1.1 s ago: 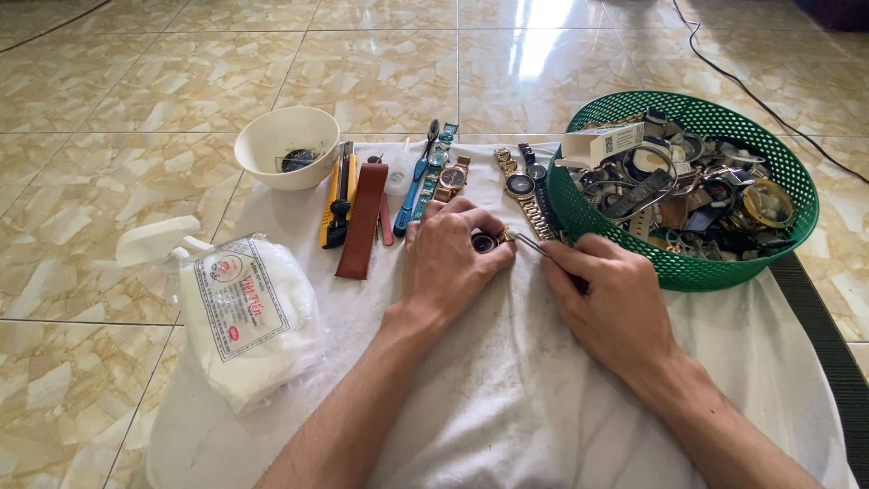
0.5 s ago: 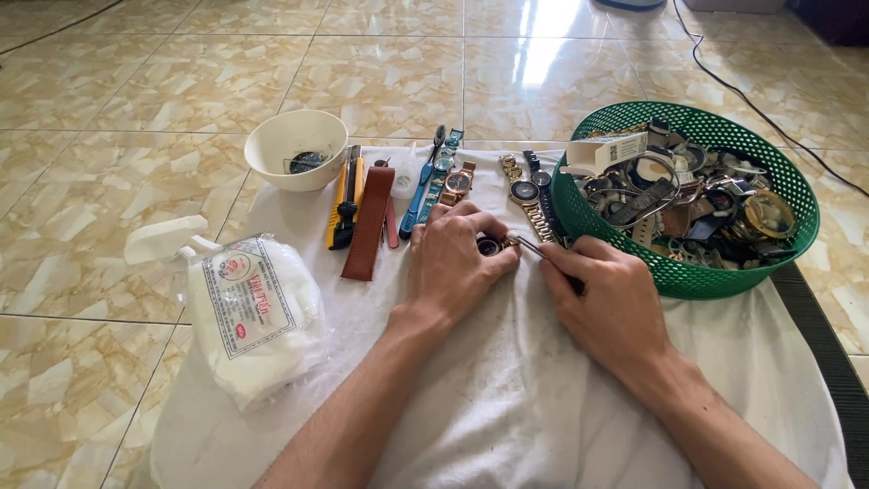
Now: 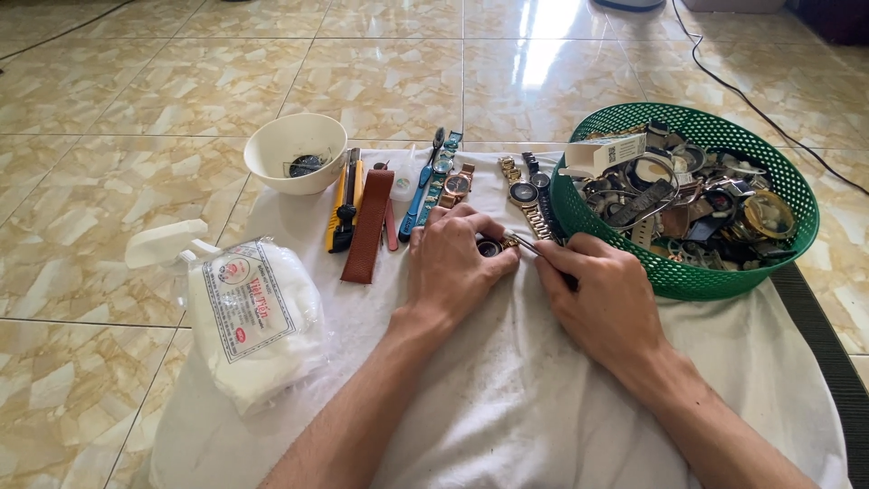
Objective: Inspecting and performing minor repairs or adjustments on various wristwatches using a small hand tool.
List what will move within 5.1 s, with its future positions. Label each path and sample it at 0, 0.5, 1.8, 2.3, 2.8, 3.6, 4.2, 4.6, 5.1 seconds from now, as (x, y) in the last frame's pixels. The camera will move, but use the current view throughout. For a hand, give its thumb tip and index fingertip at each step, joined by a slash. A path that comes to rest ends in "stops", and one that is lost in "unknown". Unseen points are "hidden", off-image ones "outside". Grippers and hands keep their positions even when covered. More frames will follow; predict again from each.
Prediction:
metal tweezers: (539, 254) (546, 255) (548, 254) (545, 251) (546, 254) (545, 258) (560, 253) (555, 253) (551, 253)
left hand: (518, 255)/(506, 241) (518, 252)/(509, 237) (516, 254)/(507, 240) (515, 255)/(506, 241) (507, 249)/(499, 236) (516, 223)/(499, 210) (521, 245)/(505, 232) (515, 260)/(509, 241) (510, 252)/(504, 240)
right hand: (538, 257)/(532, 251) (551, 264)/(540, 255) (550, 261)/(540, 254) (546, 251)/(534, 245) (549, 255)/(538, 254) (544, 259)/(535, 249) (555, 254)/(545, 237) (556, 264)/(544, 245) (557, 261)/(543, 242)

